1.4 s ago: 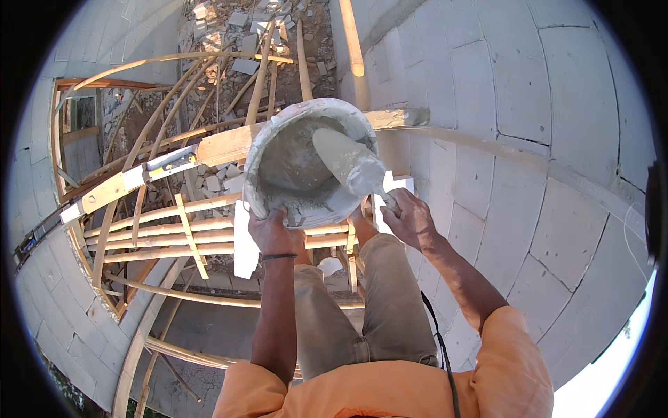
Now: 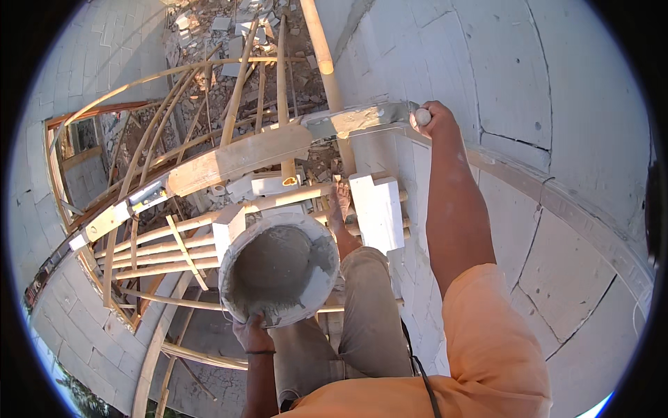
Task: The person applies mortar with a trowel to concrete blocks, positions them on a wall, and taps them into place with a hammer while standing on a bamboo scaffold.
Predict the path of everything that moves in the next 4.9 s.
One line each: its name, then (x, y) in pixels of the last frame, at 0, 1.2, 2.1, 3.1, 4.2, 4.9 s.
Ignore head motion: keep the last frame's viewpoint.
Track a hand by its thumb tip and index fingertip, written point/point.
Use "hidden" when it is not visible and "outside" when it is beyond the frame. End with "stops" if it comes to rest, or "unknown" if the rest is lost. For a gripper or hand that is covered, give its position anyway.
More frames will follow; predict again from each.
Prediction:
white mortar bucket: (279, 269) (289, 261) (299, 247) (305, 246) (277, 223) (284, 217)
wooden-handled trowel: (415, 115) (424, 110) (422, 114) (416, 111) (307, 207) (382, 113)
left hand: (256, 317)/(244, 300) (282, 298)/(277, 293) (293, 281)/(285, 278) (299, 281)/(292, 278) (269, 260)/(254, 248) (273, 259)/(256, 244)
right hand: (415, 102)/(413, 104) (442, 104)/(442, 104) (440, 114)/(440, 109) (418, 102)/(429, 103) (328, 216)/(346, 215) (413, 134)/(428, 135)

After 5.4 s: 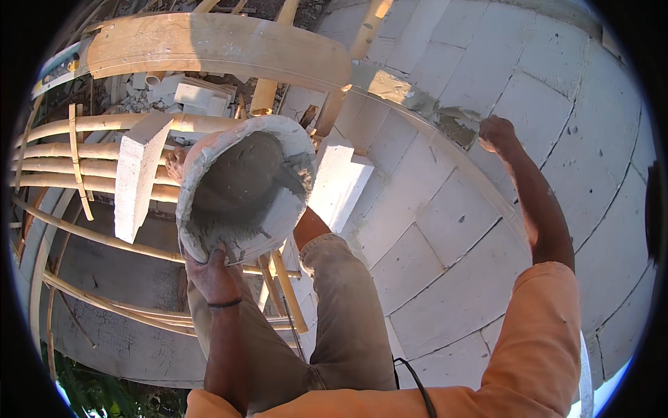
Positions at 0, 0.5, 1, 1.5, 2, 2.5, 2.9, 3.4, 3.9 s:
white mortar bucket: (246, 190) (251, 187) (244, 184) (249, 185) (253, 194) (261, 194) (223, 206) (93, 274) (70, 202)
wooden-handled trowel: (466, 122) (450, 114) (453, 122) (438, 100) (435, 87) (459, 114) (469, 130) (72, 277) (56, 202)
white concrete block: (140, 175) (140, 175) (140, 175) (140, 175) (140, 175) (140, 175) (140, 175) (140, 175) (143, 193)
left hand: (219, 248)/(199, 226) (223, 234)/(207, 216) (217, 234)/(201, 220) (220, 234)/(206, 221) (228, 243)/(215, 231) (236, 243)/(216, 224) (216, 252)/(198, 233) (141, 298)/(132, 278) (101, 218)/(95, 214)
right hand: (482, 134)/(487, 135) (488, 130)/(486, 121) (490, 137)/(485, 130) (477, 103)/(476, 99) (467, 83)/(466, 79) (498, 119)/(493, 111) (528, 169)/(528, 158) (113, 298)/(97, 254) (90, 205)/(77, 186)

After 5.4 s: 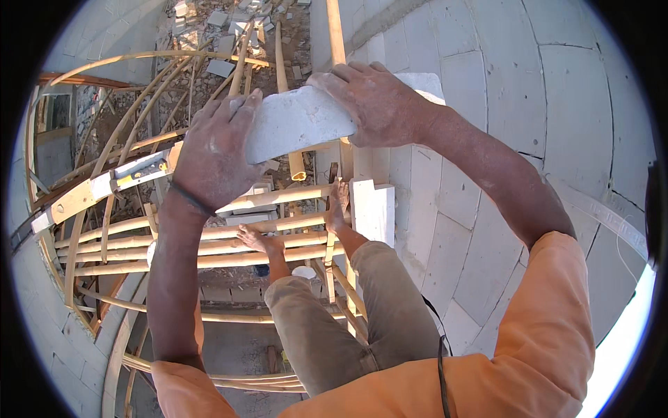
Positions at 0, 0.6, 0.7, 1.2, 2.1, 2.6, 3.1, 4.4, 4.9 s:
white concrete block: (329, 113) (381, 100) (379, 100) (377, 99) (382, 118) (385, 124) (381, 129) (374, 124) (374, 124)
left hand: (256, 163)/(257, 93) (366, 99)/(374, 69) (366, 98)/(374, 68) (356, 102)/(362, 75) (353, 123)/(359, 98) (356, 125)/(365, 102) (362, 130)/(367, 113) (347, 135)/(365, 109) (346, 138)/(363, 110)
right hand: (351, 131)/(319, 80) (417, 106)/(402, 74) (416, 106)/(401, 74) (404, 101)/(388, 76) (397, 121)/(384, 99) (397, 127)/(387, 106) (401, 134)/(391, 112) stops

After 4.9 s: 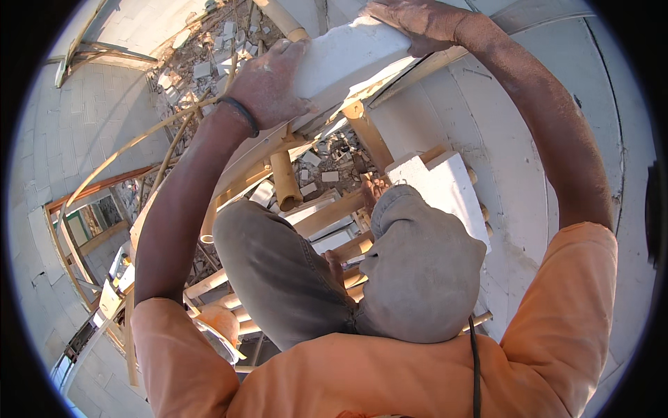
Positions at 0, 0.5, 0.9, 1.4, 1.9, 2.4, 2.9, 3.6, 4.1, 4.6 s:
white concrete block: (357, 57) (359, 57) (359, 54) (358, 51) (349, 55) (355, 57) (352, 57) (349, 59) (370, 44) (365, 38)
left hand: (310, 106)/(307, 42) (310, 100)/(298, 36) (285, 78)/(260, 51) (277, 101)/(251, 64) (308, 112)/(277, 56) (306, 110)/(279, 62) (306, 110)/(278, 63) (301, 114)/(272, 67) (305, 121)/(277, 71) (318, 106)/(297, 52)
right hand: (411, 45)/(373, 17) (405, 43)/(376, 15) (403, 55)/(357, 6) (394, 165)/(393, 146) (420, 44)/outside (428, 48)/(366, 16) (426, 46)/(367, 13) (421, 51)/(361, 17) (444, 104)/(448, 81) (446, 98)/(452, 88)

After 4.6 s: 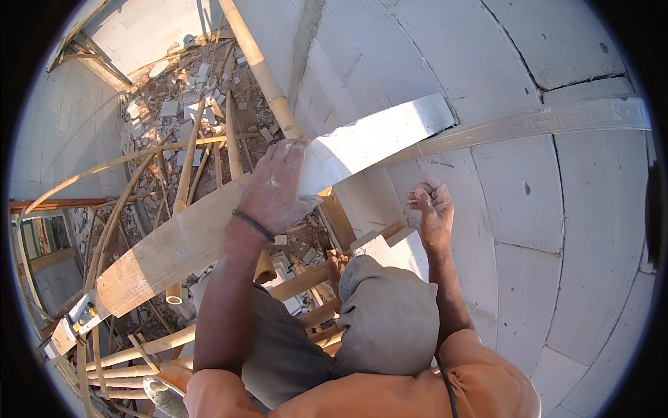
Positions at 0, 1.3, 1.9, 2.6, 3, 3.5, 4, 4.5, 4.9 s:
white concrete block: (367, 141) (358, 147) (355, 148) (360, 149) (356, 150) (359, 148) (365, 142) (354, 147) (356, 150)
left hand: (314, 196)/(303, 141) (307, 191)/(309, 143) (309, 194)/(304, 142) (295, 208)/(286, 149) (292, 194)/(273, 135) (301, 207)/(289, 150) (302, 206)/(295, 146) (302, 203)/(287, 144) (282, 206)/(264, 141)
right hand: (417, 190)/(421, 178) (402, 92)/(406, 111) (394, 74)/(392, 99) (314, 113)/(315, 114) (320, 101)/(320, 126) (425, 59)/(421, 96) (426, 73)/(424, 104) (415, 79)/(415, 111) (464, 197)/(460, 222)

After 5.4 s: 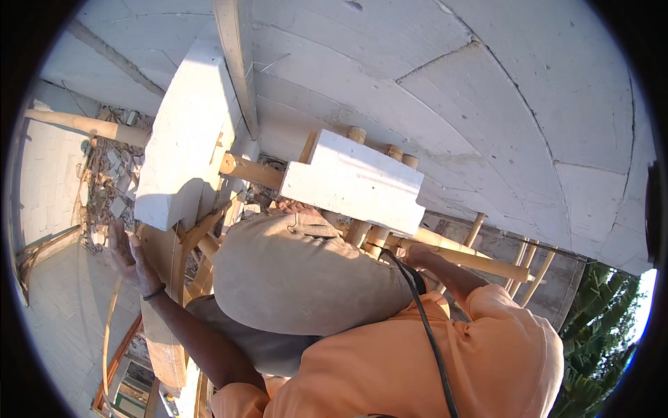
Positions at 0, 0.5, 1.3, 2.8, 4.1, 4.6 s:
yellow and black claw hammer: (179, 415) (179, 415) (179, 415) (334, 40) (264, 154) (268, 152)
left hand: (131, 236)/(113, 225) (133, 244)/(121, 237) (122, 291)/(114, 291) (153, 235)/(112, 219) (175, 209)/(140, 185) (177, 209)/(142, 184)
right hand: (402, 259)/(411, 264) (272, 161)/(272, 154) (190, 330)/(189, 305) (229, 106)/(240, 117) (235, 145)/(235, 148) (236, 143)/(236, 145)

